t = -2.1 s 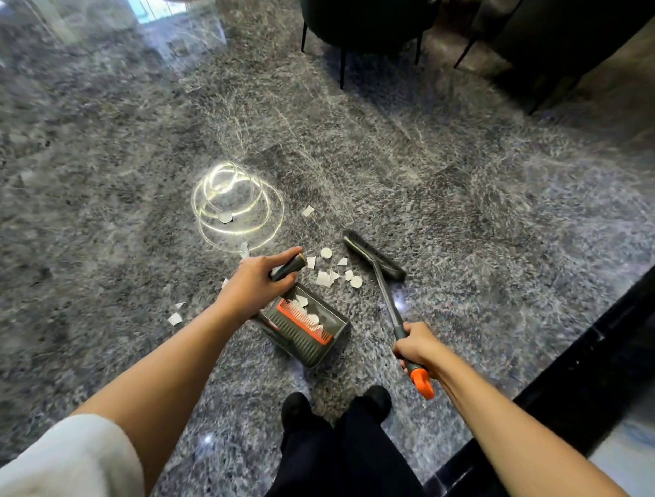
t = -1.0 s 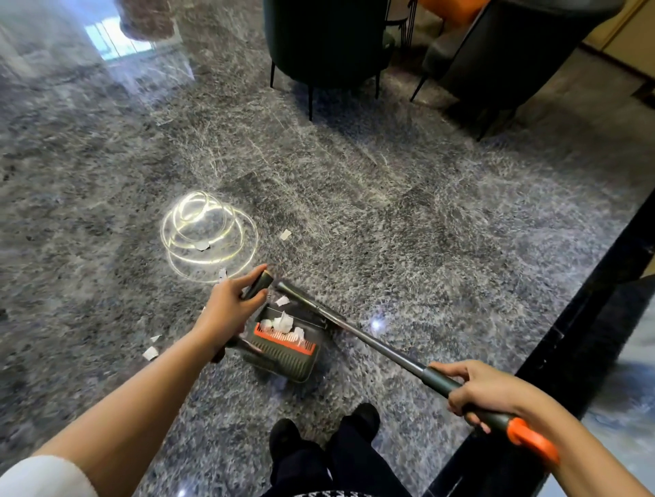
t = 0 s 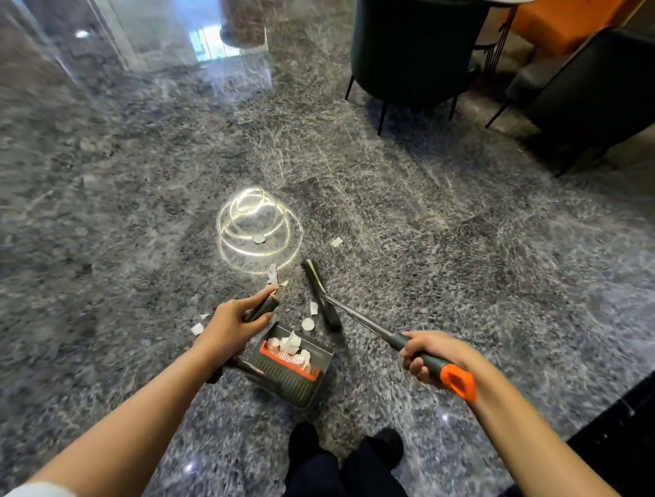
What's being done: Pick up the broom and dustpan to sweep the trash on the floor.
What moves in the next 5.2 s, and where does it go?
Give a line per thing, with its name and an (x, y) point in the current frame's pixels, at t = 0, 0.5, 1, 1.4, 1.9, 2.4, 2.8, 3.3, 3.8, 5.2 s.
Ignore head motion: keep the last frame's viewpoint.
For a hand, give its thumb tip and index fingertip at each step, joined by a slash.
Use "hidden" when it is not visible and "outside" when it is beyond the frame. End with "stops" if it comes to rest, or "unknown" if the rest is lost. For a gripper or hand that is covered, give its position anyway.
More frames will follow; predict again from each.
broom with orange handle tip: (360, 320) (353, 328) (357, 365) (366, 280) (368, 227) (333, 225) (336, 267) (361, 341) (373, 336) (345, 301)
dark green dustpan with orange comb: (290, 366) (283, 365) (275, 376) (269, 361) (294, 322) (303, 324) (299, 338) (300, 381) (303, 403) (284, 436)
white paper scraps: (290, 348) (283, 345) (276, 359) (267, 345) (287, 312) (293, 315) (290, 329) (293, 370) (298, 390) (277, 425)
left hand: (270, 317)/(275, 286) (271, 316)/(275, 288) (265, 320)/(268, 292) (248, 322)/(246, 290) (266, 327)/(252, 292) (271, 343)/(256, 310) (266, 352)/(252, 317) (258, 346)/(244, 317) (268, 365)/(256, 330) (223, 424)/(198, 387)
right hand: (402, 358)/(390, 350) (387, 386)/(382, 376) (439, 421)/(407, 399) (428, 316)/(408, 300) (392, 254)/(391, 248) (384, 235)/(372, 237) (392, 281)/(378, 280) (445, 352)/(410, 339) (466, 349)/(427, 328) (412, 298)/(398, 298)

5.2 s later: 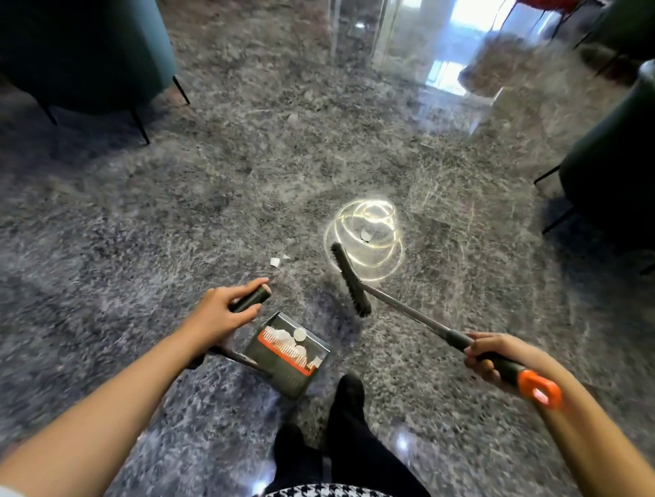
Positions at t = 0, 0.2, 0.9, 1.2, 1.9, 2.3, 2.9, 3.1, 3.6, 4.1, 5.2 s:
broom with orange handle tip: (404, 309) (401, 264) (368, 205) (344, 218) (340, 265) (314, 276) (322, 301) (323, 289) (305, 332) (308, 325) (374, 28)
dark green dustpan with orange comb: (286, 356) (273, 343) (266, 289) (276, 285) (272, 306) (255, 321) (244, 339) (245, 339) (238, 340) (236, 342) (318, 35)
white paper scraps: (288, 343) (273, 329) (262, 277) (274, 274) (270, 293) (254, 306) (241, 326) (242, 328) (237, 328) (236, 330) (316, 25)
left hand: (259, 308)/(265, 272) (225, 310)/(227, 274) (228, 305)/(234, 259) (233, 294)/(233, 256) (220, 288)/(210, 260) (210, 296)/(201, 267) (207, 299)/(199, 269) (208, 299)/(201, 270) (212, 297)/(200, 264) (216, 301)/(199, 270) outside
right hand: (465, 356)/(452, 344) (437, 286)/(438, 285) (376, 230)/(377, 227) (358, 248)/(358, 244) (394, 280)/(371, 266) (351, 322)/(348, 314) (392, 309)/(367, 300) (381, 316)/(359, 304) (359, 365)/(344, 355) (346, 350)/(344, 343) (391, 48)/(396, 35)

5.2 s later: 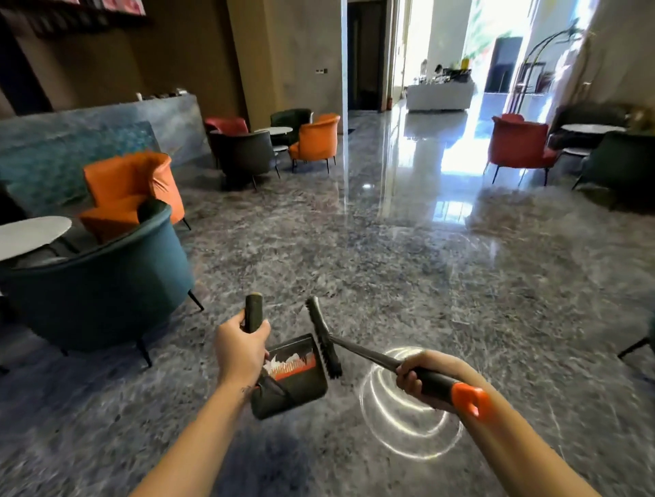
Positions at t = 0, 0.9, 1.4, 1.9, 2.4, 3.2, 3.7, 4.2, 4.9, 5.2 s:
broom with orange handle tip: (368, 355) (358, 166) (359, 141) hidden hidden hidden hidden (363, 99) (346, 96) (336, 96)
dark green dustpan with orange comb: (290, 377) (324, 174) (338, 144) hidden hidden hidden hidden (355, 102) (340, 99) (330, 98)
white paper scraps: (288, 363) (324, 170) (337, 142) hidden hidden hidden hidden (355, 101) (339, 98) (330, 97)
left hand: (266, 321)/(264, 330) (319, 155)/(318, 151) (330, 136)/(330, 132) unknown
right hand: (399, 375)/(402, 372) (371, 170)/(371, 166) (368, 145)/(368, 141) unknown

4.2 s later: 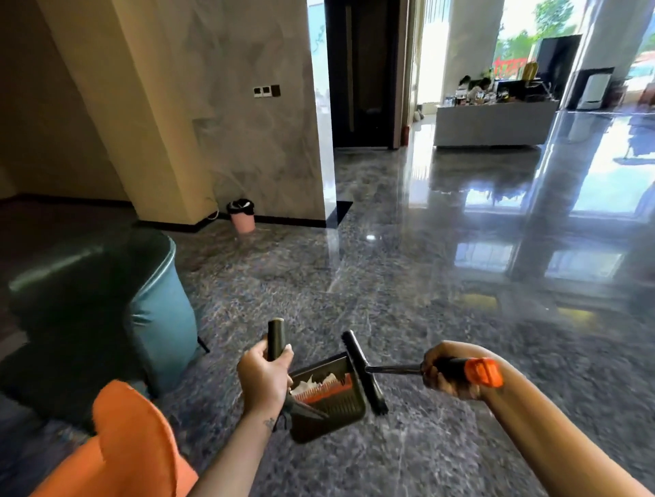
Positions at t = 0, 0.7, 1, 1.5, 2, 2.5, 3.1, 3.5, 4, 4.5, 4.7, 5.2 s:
broom with orange handle tip: (397, 370) (300, 205) (270, 185) (242, 168) (230, 152) (217, 149) (217, 169) stops
dark green dustpan with orange comb: (324, 398) (270, 218) (245, 197) (218, 174) (206, 159) (192, 149) (195, 147) (199, 148) stops
white paper scraps: (318, 385) (260, 279) (237, 258) (218, 228) (211, 208) (210, 191) (219, 186) (228, 190) (233, 196) stops
left hand: (287, 345)/(285, 359) (250, 204)/(250, 205) (231, 189)/(232, 189) (208, 167)/(208, 168) (198, 154)/(198, 154) (188, 144)/(188, 142) (196, 151)/(201, 147) (199, 157)/(205, 155) (196, 159)/(203, 158) (194, 162)/(201, 164) stops
right hand: (426, 373)/(430, 370) (307, 201)/(307, 196) (279, 183)/(279, 180) (250, 165)/(248, 162) (238, 152)/(235, 149) (220, 153)/(219, 151) (213, 176)/(219, 175) stops

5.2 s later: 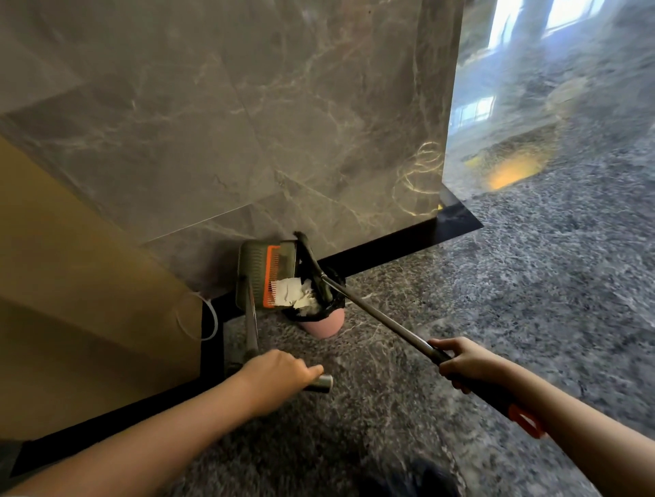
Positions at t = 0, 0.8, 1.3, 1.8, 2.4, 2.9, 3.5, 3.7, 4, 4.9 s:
broom with orange handle tip: (381, 317) (385, 309) (386, 316) (387, 317) (383, 315) (385, 310) (357, 333) (338, 387) (300, 424) (239, 388)
dark green dustpan with orange comb: (266, 275) (265, 279) (276, 284) (258, 284) (251, 291) (253, 341) (199, 406) (163, 436) (154, 464) (159, 426)
white paper scraps: (295, 293) (309, 297) stops
left hand: (292, 365)/(323, 347) (294, 358)/(321, 332) (286, 335)/(304, 302) (257, 319)/(267, 282) (241, 320)/(249, 282) (155, 330)/(150, 327) (46, 387)/(43, 369) (48, 404)/(48, 388) (118, 420)/(117, 418) (150, 382)/(155, 364)
right hand: (445, 370)/(425, 339) (455, 376)/(435, 339) (458, 380)/(437, 343) (458, 377)/(437, 342) (455, 372)/(433, 339) (459, 379)/(437, 342) (397, 417)/(394, 381) (366, 458)/(364, 438) (323, 474)/(318, 474) (247, 430)/(254, 421)

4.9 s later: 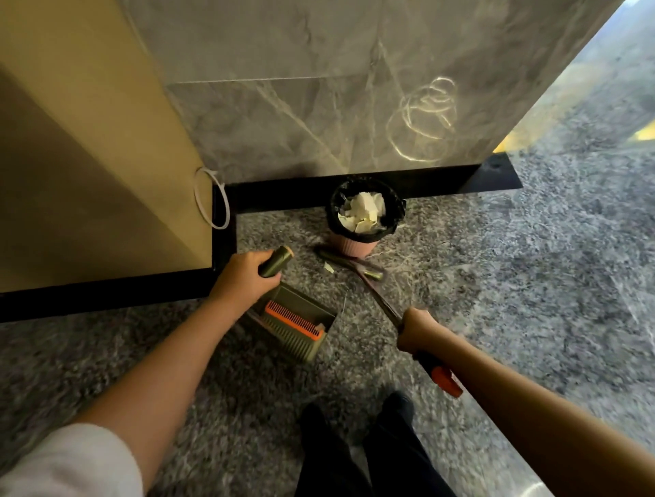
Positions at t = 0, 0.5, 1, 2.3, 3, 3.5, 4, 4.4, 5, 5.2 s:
broom with orange handle tip: (381, 299) (377, 349) (426, 336) (599, 295) (544, 319) (540, 329) (585, 296) outside outside (636, 149)
dark green dustpan with orange comb: (293, 323) (291, 332) (295, 340) (440, 214) (460, 212) (467, 220) (519, 250) outside (602, 156) (572, 130)
left hand: (280, 272)/(278, 251) (284, 274)/(280, 252) (292, 284)/(288, 266) (468, 306)/(477, 273) (462, 325)/(480, 315) (470, 306)/(484, 273) (542, 113)/(492, 102) outside (611, 64)/(586, 76) (584, 59)/(565, 69)
right hand: (398, 344)/(403, 337) (440, 392)/(427, 381) (474, 388)/(469, 386) (633, 402)/(620, 352) (583, 427)/(562, 376) (578, 430)/(561, 378) (612, 401)/(599, 352) outside outside (648, 139)/outside

